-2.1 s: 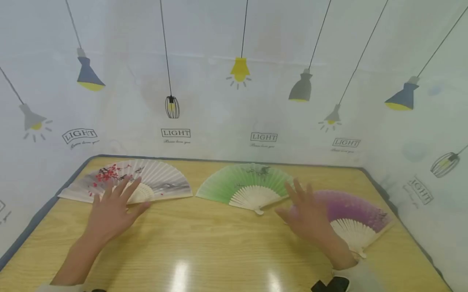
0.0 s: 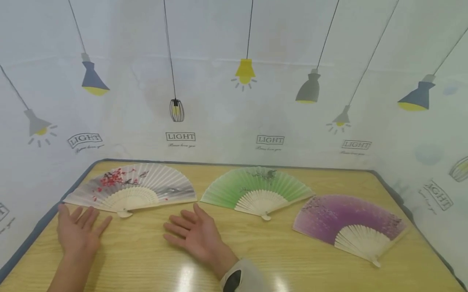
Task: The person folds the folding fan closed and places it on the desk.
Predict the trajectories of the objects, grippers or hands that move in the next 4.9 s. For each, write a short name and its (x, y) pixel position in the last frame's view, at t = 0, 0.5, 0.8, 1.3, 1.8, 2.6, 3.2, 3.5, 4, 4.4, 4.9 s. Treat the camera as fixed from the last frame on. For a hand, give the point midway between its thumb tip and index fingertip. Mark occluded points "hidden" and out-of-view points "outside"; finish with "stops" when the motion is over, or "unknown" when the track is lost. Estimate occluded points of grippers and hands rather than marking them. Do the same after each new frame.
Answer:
white folding fan with red blossoms: (132, 186) (132, 186) (132, 186) (133, 187) (135, 188) (143, 180) (162, 177) (178, 174) (201, 166) (202, 168) (203, 173)
left hand: (80, 202) (79, 202) (80, 202) (82, 201) (87, 207) (103, 205) (126, 191) (142, 187) (166, 181) (168, 181) (172, 180)
right hand: (190, 205) (179, 202) (176, 199) (172, 200) (171, 198) (180, 193) (206, 188) (220, 185) (241, 182) stops

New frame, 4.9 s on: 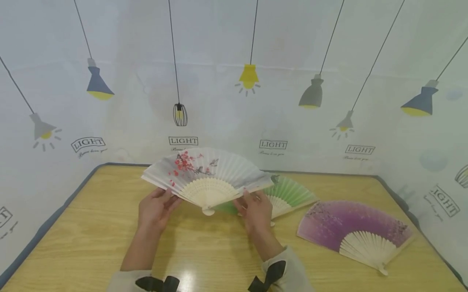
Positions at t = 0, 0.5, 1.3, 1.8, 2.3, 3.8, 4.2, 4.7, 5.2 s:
white folding fan with red blossoms: (207, 177) (208, 179) (210, 183) (211, 184) (211, 185) (210, 188) stops
left hand: (174, 183) (177, 183) (181, 184) (183, 184) (184, 184) (186, 185) stops
right hand: (245, 189) (244, 189) (243, 186) (244, 186) (243, 186) (238, 186) stops

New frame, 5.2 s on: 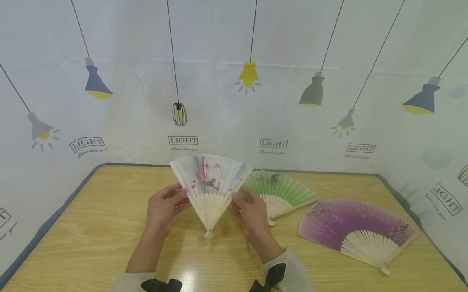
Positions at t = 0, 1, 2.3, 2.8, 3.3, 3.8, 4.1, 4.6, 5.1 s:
white folding fan with red blossoms: (211, 191) (210, 196) (209, 197) (210, 198) (209, 199) stops
left hand: (189, 185) (192, 187) (194, 187) (195, 188) (196, 189) stops
right hand: (236, 187) (232, 190) (230, 190) (229, 191) (227, 191) (225, 192) stops

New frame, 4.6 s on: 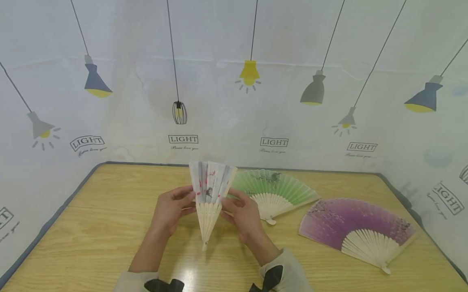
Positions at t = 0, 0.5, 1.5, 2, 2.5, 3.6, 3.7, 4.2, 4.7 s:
left hand: (198, 189) (199, 189) (202, 190) (204, 192) (205, 192) (206, 191) stops

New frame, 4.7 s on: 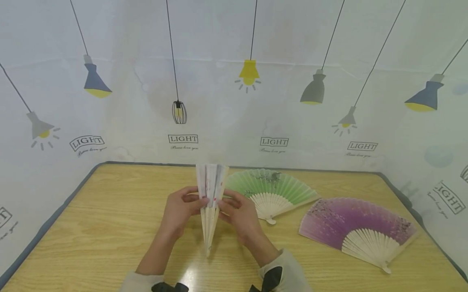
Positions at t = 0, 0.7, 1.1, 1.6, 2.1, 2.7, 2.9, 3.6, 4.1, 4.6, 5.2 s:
white folding fan with red blossoms: (211, 204) (211, 206) (211, 207) (213, 207) (214, 209) (213, 209) (214, 209) (182, 205) (158, 212) (155, 214) (149, 213)
left hand: (209, 192) (212, 193) (213, 193) (212, 194) (212, 195) (212, 195) (211, 193) (183, 186) (161, 197) (151, 195) (146, 189)
right hand: (220, 193) (218, 194) (218, 194) (218, 194) (220, 193) (218, 193) (218, 193) (191, 196) (169, 200) (164, 202) (159, 203)

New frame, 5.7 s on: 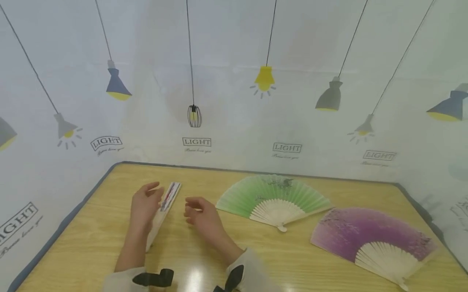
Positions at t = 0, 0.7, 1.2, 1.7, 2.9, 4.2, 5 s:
green folding fan: (276, 198) (276, 198) (276, 198) (271, 197) (259, 188) (253, 176) (253, 176)
left hand: (165, 184) (231, 199) (250, 212) (249, 212) (222, 200) (224, 190) (224, 186)
right hand: (189, 201) (268, 204) (295, 214) (295, 211) (280, 198) (279, 195) (279, 193)

